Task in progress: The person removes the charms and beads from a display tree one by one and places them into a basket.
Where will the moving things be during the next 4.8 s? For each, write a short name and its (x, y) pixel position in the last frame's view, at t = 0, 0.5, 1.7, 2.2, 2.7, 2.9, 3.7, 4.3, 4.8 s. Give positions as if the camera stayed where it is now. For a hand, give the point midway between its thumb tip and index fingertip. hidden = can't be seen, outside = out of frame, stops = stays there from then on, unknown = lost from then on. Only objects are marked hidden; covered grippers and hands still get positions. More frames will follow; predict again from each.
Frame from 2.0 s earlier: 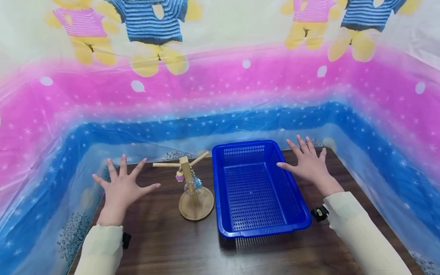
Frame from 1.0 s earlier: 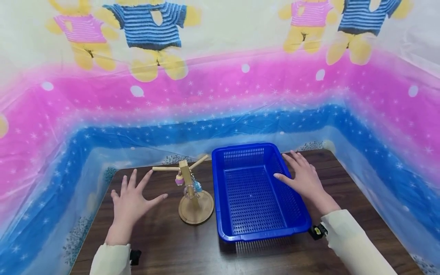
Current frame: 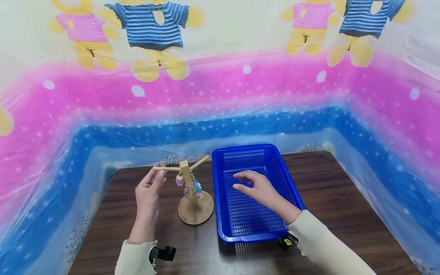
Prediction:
pink bead bracelet: (189, 192) (189, 192) (189, 192) (190, 195) (190, 195) (191, 195) (191, 197) (192, 201) (193, 203)
right hand: (229, 178) (212, 184) (193, 187) (191, 188) (191, 188) (191, 188) (190, 189) (191, 192) (192, 194)

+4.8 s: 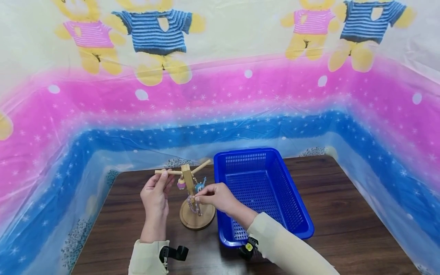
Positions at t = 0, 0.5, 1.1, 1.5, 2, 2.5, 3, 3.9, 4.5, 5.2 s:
pink bead bracelet: (194, 205) (193, 206) (201, 204) (217, 196) (233, 190) (235, 192) (235, 199) (239, 198) stops
right hand: (193, 196) (193, 197) (200, 194) (215, 187) (229, 182) (231, 182) (231, 189) (239, 190) (242, 193) (242, 189)

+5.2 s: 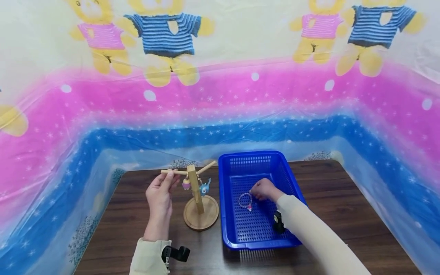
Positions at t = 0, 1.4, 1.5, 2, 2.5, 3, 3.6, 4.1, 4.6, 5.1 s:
left hand: (171, 169) (171, 168) (171, 168) (171, 168) (172, 163) (175, 158) (184, 155) (177, 161) (169, 179) (173, 183)
right hand: (246, 191) (214, 161) (212, 161) (210, 162) (211, 170) (206, 178) (192, 187) (189, 188) stops

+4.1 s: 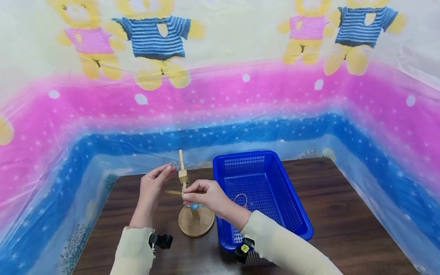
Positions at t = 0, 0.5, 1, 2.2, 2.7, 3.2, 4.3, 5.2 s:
blue character keychain: (193, 205) (193, 205) (193, 205) (193, 205) (189, 203) (189, 203) (187, 205) (185, 210)
left hand: (171, 163) (163, 182) (167, 186) stops
right hand: (183, 191) (181, 192) (181, 192) (190, 184) (186, 183) (186, 183) (183, 187) (182, 191)

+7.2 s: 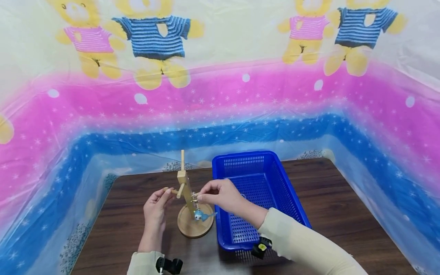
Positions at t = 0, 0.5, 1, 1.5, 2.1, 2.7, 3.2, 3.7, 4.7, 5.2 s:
blue character keychain: (199, 213) (216, 205) (236, 198) (242, 197) (250, 199) (254, 203) (249, 202) (248, 198) stops
right hand: (196, 194) (216, 187) (232, 180) (240, 180) (247, 182) (251, 186) (246, 183) (246, 180) (251, 186) (252, 188)

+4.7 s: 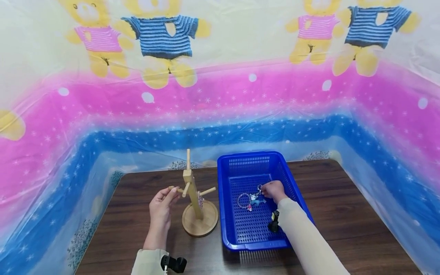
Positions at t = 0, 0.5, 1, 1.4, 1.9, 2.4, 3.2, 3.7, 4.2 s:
right hand: (256, 187) (257, 189) (257, 189) (255, 183) (244, 173) (223, 181) (211, 186) (211, 189) (208, 197)

